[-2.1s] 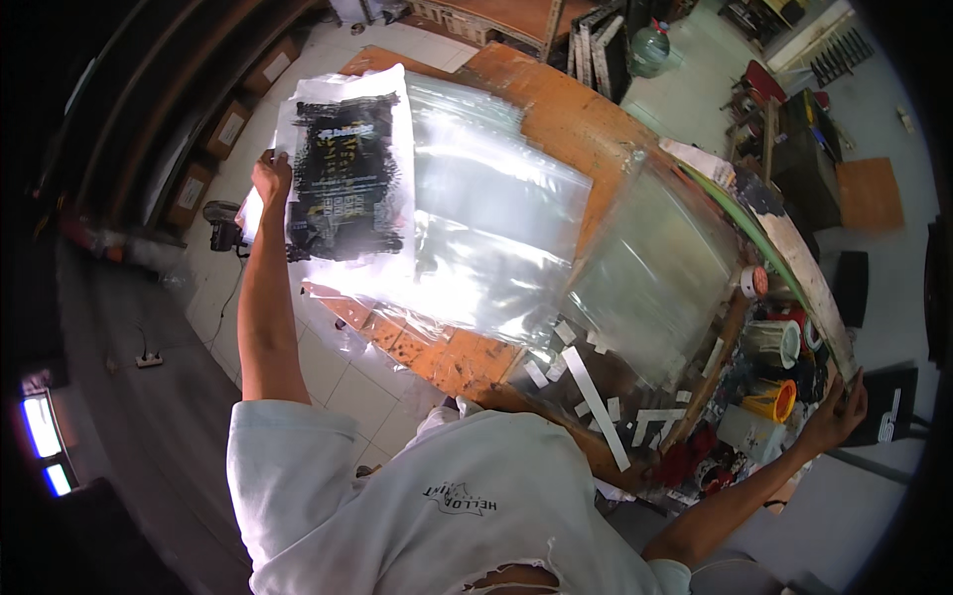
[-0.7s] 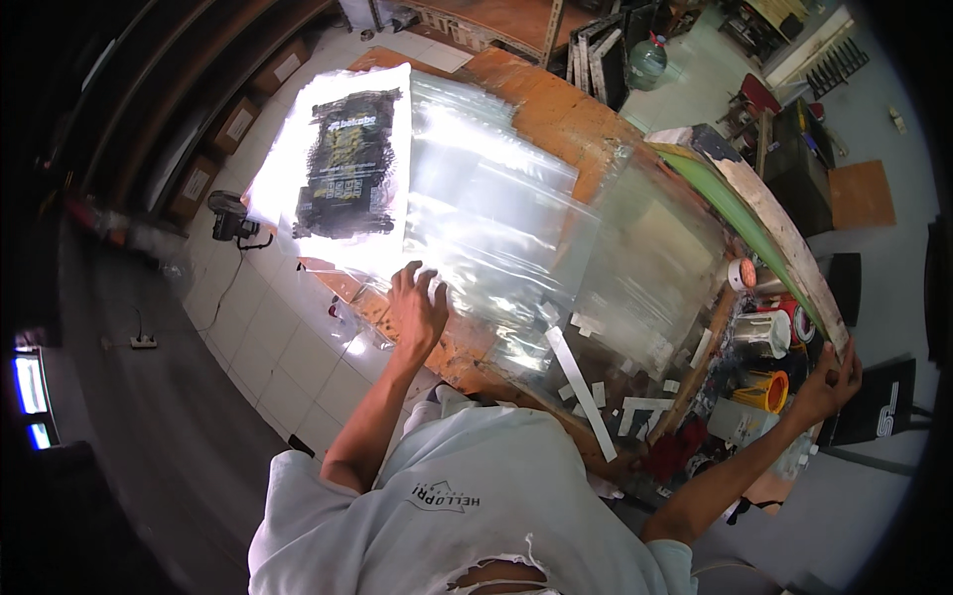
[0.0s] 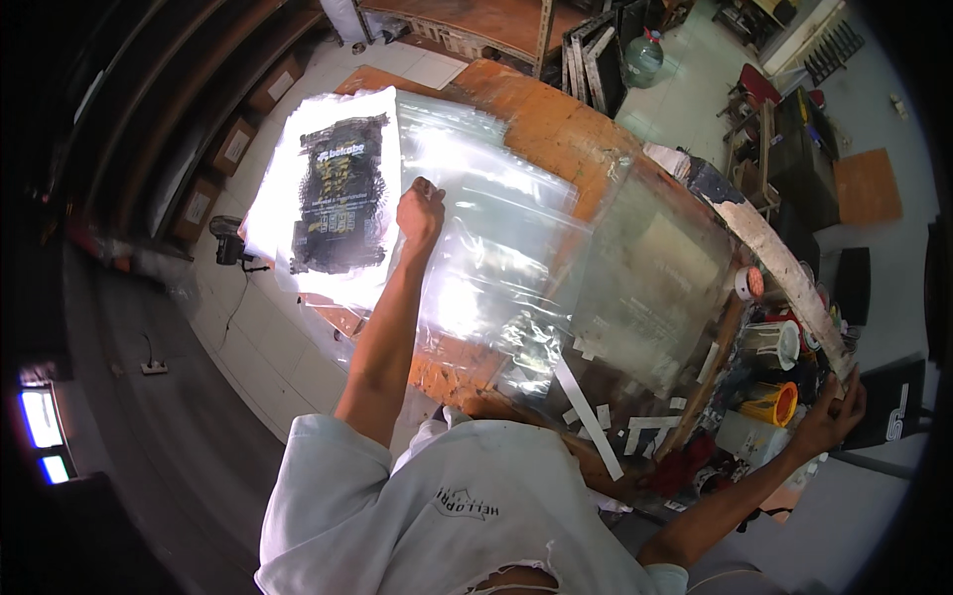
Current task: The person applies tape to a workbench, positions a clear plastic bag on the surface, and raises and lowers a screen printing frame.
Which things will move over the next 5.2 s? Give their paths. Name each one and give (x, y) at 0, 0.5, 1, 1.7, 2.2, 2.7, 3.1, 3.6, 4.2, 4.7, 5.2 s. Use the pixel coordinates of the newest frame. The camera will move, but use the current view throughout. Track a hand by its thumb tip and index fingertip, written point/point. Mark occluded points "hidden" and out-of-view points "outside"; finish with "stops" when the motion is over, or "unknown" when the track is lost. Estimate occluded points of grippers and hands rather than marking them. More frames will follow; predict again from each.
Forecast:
wooden screen printing frame with green mesh: (756, 238) (746, 248) (757, 246) (765, 245) (760, 257) (789, 296) (789, 301) (781, 292) (780, 291) (774, 285) (782, 295)
clear plastic zip bag: (484, 216) (483, 182) (473, 148) (524, 258) (637, 291) (653, 303) (660, 304) stops
left hand: (439, 194)/(430, 193) (413, 122)/(421, 109) (417, 64)/(425, 36) (580, 293)/(571, 256) (655, 340)/(666, 303) (631, 357)/(637, 322) (631, 361)/(638, 325) (627, 371)/(629, 330) stops
right hand: (838, 373)/(858, 364) (835, 378)/(855, 368) (833, 366)/(854, 355) (830, 362)/(855, 351) (823, 365)/(852, 354) stops

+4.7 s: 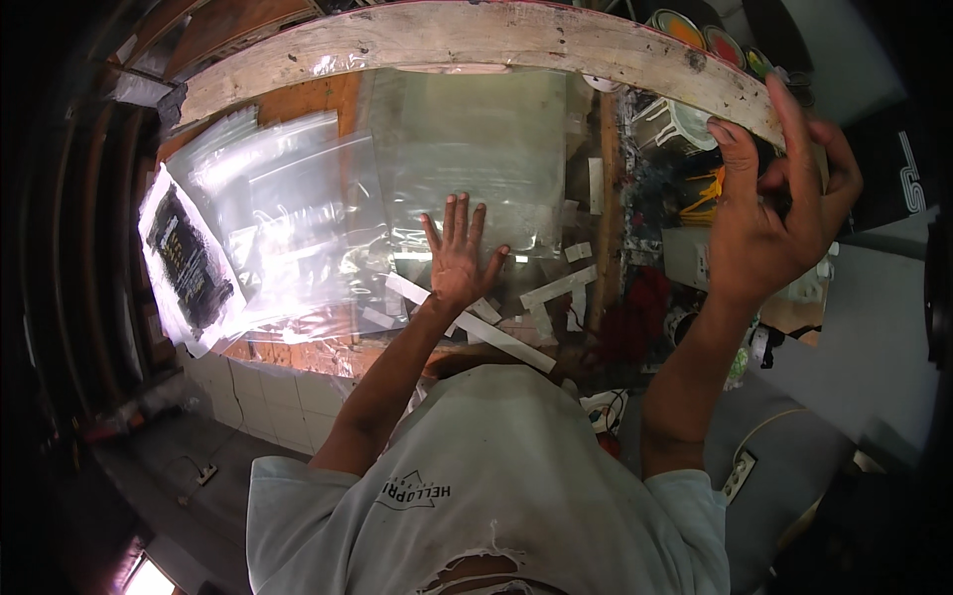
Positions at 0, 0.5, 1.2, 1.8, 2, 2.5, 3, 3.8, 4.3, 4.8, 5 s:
wooden screen printing frame with green mesh: (484, 40) (499, 42) (504, 45) (495, 45) (476, 44) (457, 45) (477, 31) (589, 24) (597, 39) (587, 50) (539, 64)
clear plastic zip bag: (475, 167) (479, 165) (479, 165) (479, 167) (477, 167) (466, 162) (454, 156) (460, 166) stops
clear plastic zip bag: (317, 238) (317, 238) (317, 238) (317, 238) (317, 238) (317, 238) (317, 238) (317, 238) (288, 244) (276, 245) (276, 245)
right hand: (714, 118)/(770, 80) (710, 117)/(771, 78) (716, 120)/(765, 81) (711, 118)/(768, 76) (718, 118)/(775, 75) (727, 126)/(773, 86) (747, 121)/(785, 86) (752, 120)/(792, 97) (754, 129)/(794, 137) (756, 129)/(779, 127) (743, 133)/(775, 110)

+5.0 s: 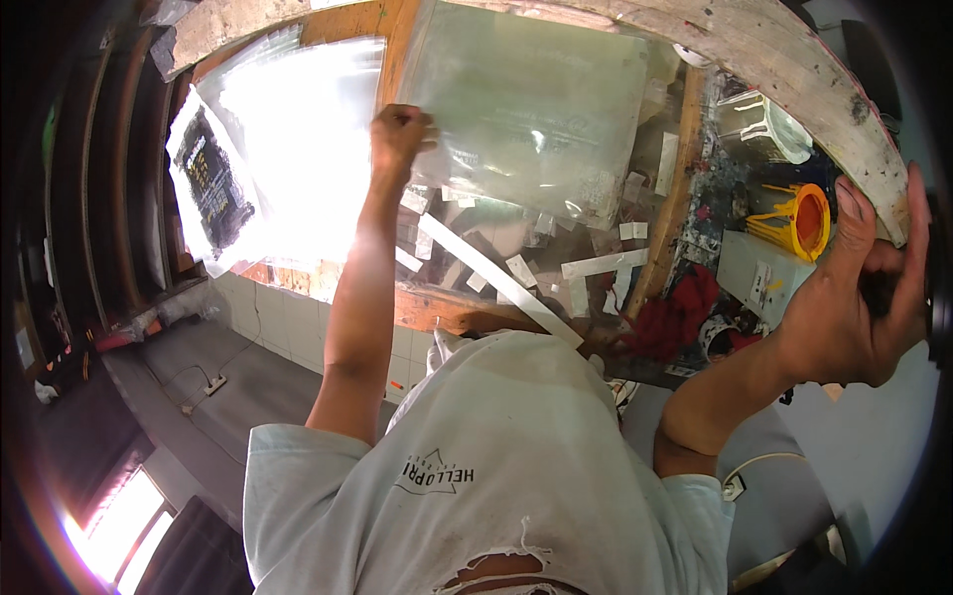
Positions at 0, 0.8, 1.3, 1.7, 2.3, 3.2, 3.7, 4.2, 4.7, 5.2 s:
wooden screen printing frame with green mesh: (640, 15) outside outside outside outside (518, 79) (490, 97) (468, 129) stops
clear plastic zip bag: (524, 113) (485, 111) (488, 108) (487, 106) (486, 120) (473, 171) (425, 256) (382, 282) (382, 298) (352, 311)
left hand: (427, 118)/(417, 109) (441, 177)/(425, 145) (478, 159)/(474, 135) (486, 162)/(482, 147) (406, 181)/(386, 163) (371, 169)/(347, 159) (352, 245)/(366, 235) (347, 283)/(361, 277) (349, 304)/(360, 293) (374, 312)/(389, 305)
right hand: (859, 179)/(896, 171) (830, 162)/(891, 150) (832, 148)/(897, 138) (834, 146)/(892, 132) (832, 145)/(893, 132) (711, 251)/(761, 250) (699, 276)/(751, 278) (478, 293)/(483, 298) (517, 307)/(523, 303) (398, 329)/(391, 321)

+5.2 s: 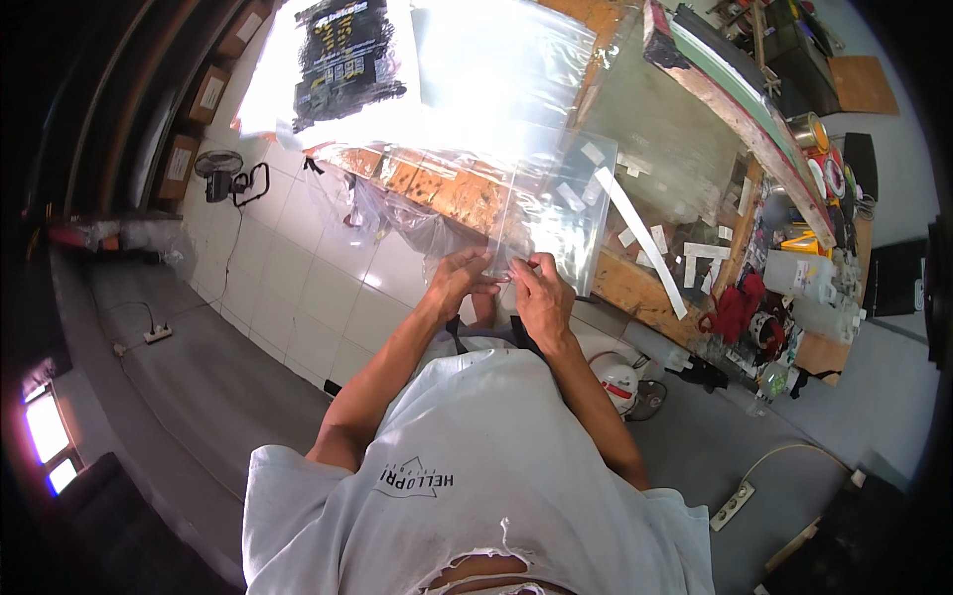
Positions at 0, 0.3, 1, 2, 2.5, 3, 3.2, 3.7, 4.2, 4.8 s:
clear plastic zip bag: (543, 213) (541, 215) (561, 204) (577, 196) stops
left hand: (489, 253)/(494, 255) (502, 261)/(502, 258) (524, 254)/(524, 257) (519, 229)/(531, 193) (520, 228)/(534, 193) (525, 241)/(533, 199) (526, 244)/(534, 200) (523, 249)/(530, 205) stops
right hand: (516, 275)/(515, 263) (513, 287)/(519, 261) (602, 266)/(618, 265) (606, 258)/(607, 236) (598, 264)/(589, 242) (594, 268)/(594, 245) (618, 257)/(634, 240) (604, 202)/(609, 178) (615, 191)/(625, 157) (572, 173)/(570, 135)

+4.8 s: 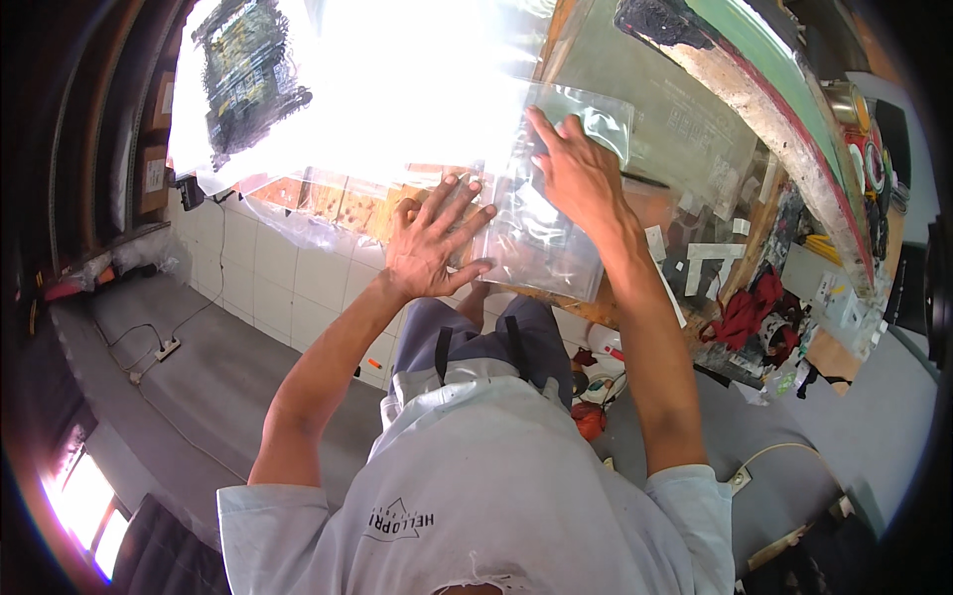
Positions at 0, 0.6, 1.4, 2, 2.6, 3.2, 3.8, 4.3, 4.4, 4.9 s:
clear plastic zip bag: (548, 190) (548, 197) (545, 206) (546, 190) (555, 185) (603, 184) (550, 156) (506, 120) (501, 118) (519, 125)
long white tape strip: (652, 265) (652, 265) (652, 265) (652, 265) (652, 265) (652, 265) (652, 265) (643, 226) (667, 235) (733, 286)
left hand: (487, 266)/(493, 210) (492, 262)/(497, 207) (487, 254)/(495, 201) (485, 255)/(494, 204) (492, 228)/(486, 205) (457, 149)/(464, 145) (507, 80)/(485, 31) (515, 186)/(491, 142) (515, 188)/(490, 142) (556, 182)/(538, 130)
right hand: (544, 160)/(538, 110) (554, 209)/(564, 162) (596, 283)/(605, 258) (586, 245)/(602, 244) (509, 253)/(543, 207) (649, 284)/(660, 275) (697, 297)/(708, 290) (640, 277)/(649, 270) (678, 292)/(684, 291) (685, 299)/(707, 273)

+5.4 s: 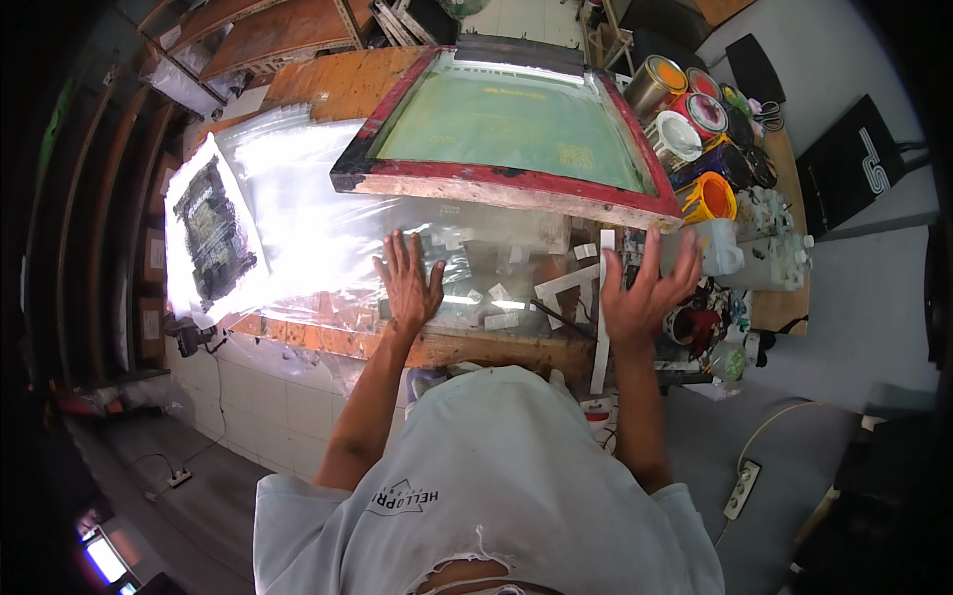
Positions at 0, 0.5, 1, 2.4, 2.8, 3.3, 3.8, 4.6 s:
wooden screen printing frame with green mesh: (506, 122) (492, 85) (525, 37) (544, 42) (528, 47) (522, 45) (516, 38) (530, 46)
clear plastic zip bag: (402, 245) (468, 190) (493, 169) (499, 178) stops
left hand: (439, 262)/(410, 234) (486, 231)/(464, 194) (518, 227)/(502, 190) (514, 256)/(508, 218) stops
right hand: (619, 248)/(655, 224) (649, 145)/(643, 96) (610, 65)/(660, 16) (633, 94)/(660, 38) (647, 71)/(670, 28) (663, 48)/(686, 19) (672, 36)/(689, 22) (646, 60)/(672, 12)

